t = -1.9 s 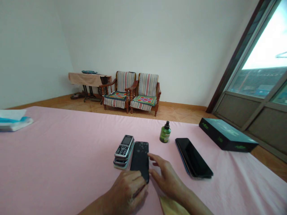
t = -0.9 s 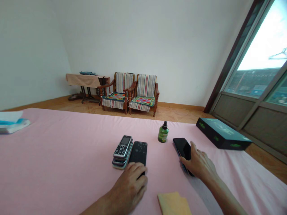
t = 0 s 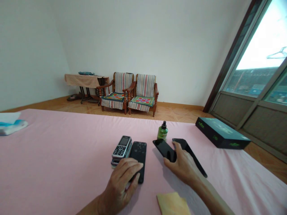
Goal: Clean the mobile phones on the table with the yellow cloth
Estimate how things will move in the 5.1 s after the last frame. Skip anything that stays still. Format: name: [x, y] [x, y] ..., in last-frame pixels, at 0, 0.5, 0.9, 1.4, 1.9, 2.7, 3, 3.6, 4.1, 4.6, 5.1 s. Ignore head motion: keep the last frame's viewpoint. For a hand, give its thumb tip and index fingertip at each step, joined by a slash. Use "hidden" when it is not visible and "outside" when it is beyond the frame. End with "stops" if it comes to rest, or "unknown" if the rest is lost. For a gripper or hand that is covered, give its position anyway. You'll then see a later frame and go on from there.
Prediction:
black smartphone: [167, 152] [143, 151] [140, 156] [138, 156] [137, 159] [137, 159] [137, 159] hidden hidden hidden hidden
large black smartphone: [190, 155] [190, 155] [190, 155] [190, 155] [183, 150] [170, 152] [141, 151] [137, 157] [137, 157] [138, 158] [139, 159]
left hand: [136, 175]/[144, 167] [139, 186]/[150, 183] [146, 183]/[154, 182] [146, 181]/[150, 184] [133, 167]/[139, 157] [131, 171]/[138, 160] [134, 173]/[140, 165] [138, 174]/[144, 172] [141, 185]/[145, 178] [142, 187]/[147, 174] [143, 188]/[144, 164]
right hand: [167, 157]/[172, 143] [145, 157]/[150, 144] [150, 165]/[149, 151] [150, 162]/[146, 153] [181, 152]/[187, 142] [171, 160]/[176, 143] [142, 158]/[150, 142] [148, 162]/[145, 153] [143, 137]/[142, 136] [136, 137]/[137, 135] [155, 143]/[152, 148]

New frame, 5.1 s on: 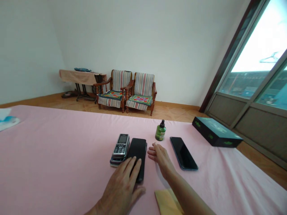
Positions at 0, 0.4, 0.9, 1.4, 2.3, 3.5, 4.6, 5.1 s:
blue-edged smartphone: [183, 153] [183, 153] [183, 153] [183, 153] [183, 153] [167, 155] [135, 155] [136, 160]
left hand: [142, 185]/[142, 162] [130, 187]/[132, 164] [128, 183]/[125, 162] [131, 183]/[126, 159] [131, 182]/[126, 157] [127, 189]/[128, 162] [126, 190]/[127, 162] [126, 186]/[127, 164]
right hand: [154, 141]/[150, 146] [155, 141]/[151, 146] [151, 144]/[149, 148] [150, 149]/[146, 152] unknown

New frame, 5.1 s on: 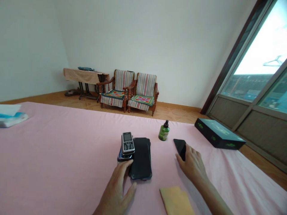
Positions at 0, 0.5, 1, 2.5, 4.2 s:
slim black smartphone: [182, 149] [185, 153] [165, 154] [143, 158] [145, 161]
left hand: [132, 182]/[133, 161] [132, 179]/[131, 162] [134, 181]/[131, 160] [137, 176]/[135, 158] [140, 174]/[137, 153]
right hand: [178, 154]/[184, 146] [184, 161]/[193, 153] [168, 162]/[175, 148] [150, 155]/[152, 147] [151, 150]/[155, 144]

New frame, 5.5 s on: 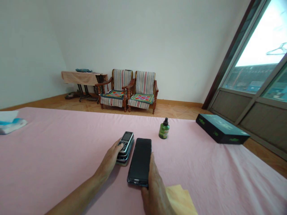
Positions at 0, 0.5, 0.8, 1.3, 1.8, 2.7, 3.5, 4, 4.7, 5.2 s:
slim black smartphone: [140, 160] [138, 155] [140, 151] stops
yellow cloth: [181, 200] [181, 200] [181, 200] [173, 201] [163, 173] [163, 175] [169, 181] [158, 175] [165, 190] [158, 178]
left hand: [125, 144]/[128, 138] [125, 144]/[126, 137] [120, 147]/[114, 134] [141, 186]/[148, 169] [162, 173]/[161, 174] [158, 168]/[152, 175] [162, 174]/[158, 176] [156, 166]/[156, 166] [166, 177]/[162, 177] [159, 169]/[154, 176]
right hand: [148, 188]/[152, 157] [142, 178]/[148, 148] [165, 183]/[161, 167] [177, 198]/[176, 197] [161, 165]/[161, 170] [167, 163]/[163, 165] [175, 155]/[173, 164] [158, 190]/[153, 172] [163, 170]/[161, 181] [168, 151]/[167, 150]

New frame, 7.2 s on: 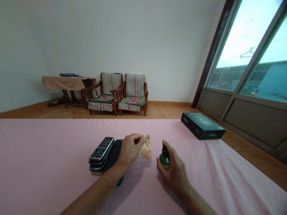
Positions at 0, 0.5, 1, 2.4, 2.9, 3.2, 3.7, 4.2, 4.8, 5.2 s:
yellow cloth: [146, 147] [147, 149] [146, 148] [144, 147] [145, 147] [144, 147] [141, 143] [140, 142] [144, 147] [141, 143]
left hand: [146, 138]/[148, 140] [146, 137]/[146, 142] [145, 137]/[146, 137] [143, 136]/[143, 136] [145, 137]/[145, 136] [143, 136]/[143, 136] [140, 135]/[140, 133] [136, 132]/[138, 132] [140, 133]/[142, 133] unknown
right hand: [161, 159]/[164, 142] [161, 160]/[163, 144] [160, 160]/[161, 144] [160, 160]/[161, 146] [161, 158]/[164, 143] [161, 158]/[164, 144] [162, 157]/[165, 143] [162, 158]/[166, 142] [160, 162]/[159, 148] [163, 158]/[171, 141]

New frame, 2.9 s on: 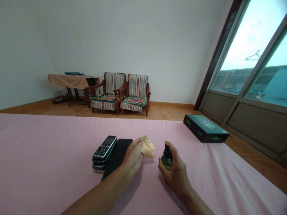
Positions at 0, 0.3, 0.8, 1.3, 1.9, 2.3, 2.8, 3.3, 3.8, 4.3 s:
yellow cloth: [148, 148] [146, 147] [143, 143] [143, 142] [146, 147] [144, 144] [140, 139] [141, 140] [153, 155] [148, 176]
green spray bottle: [167, 159] [168, 160] [169, 159] [169, 159] [165, 163] [171, 160] [160, 135] [158, 131] stops
left hand: [147, 137]/[148, 137] [146, 136]/[146, 136] [142, 135]/[142, 133] [139, 132]/[141, 132] [143, 133]/[144, 133] unknown
right hand: [164, 159]/[166, 144] [164, 159]/[167, 145] [164, 158]/[168, 144] [164, 159]/[169, 144] [162, 163]/[162, 148] [165, 159]/[174, 142] [155, 135]/[161, 126] [155, 130]/[161, 123] [154, 152]/[151, 151] [146, 170]/[146, 167]

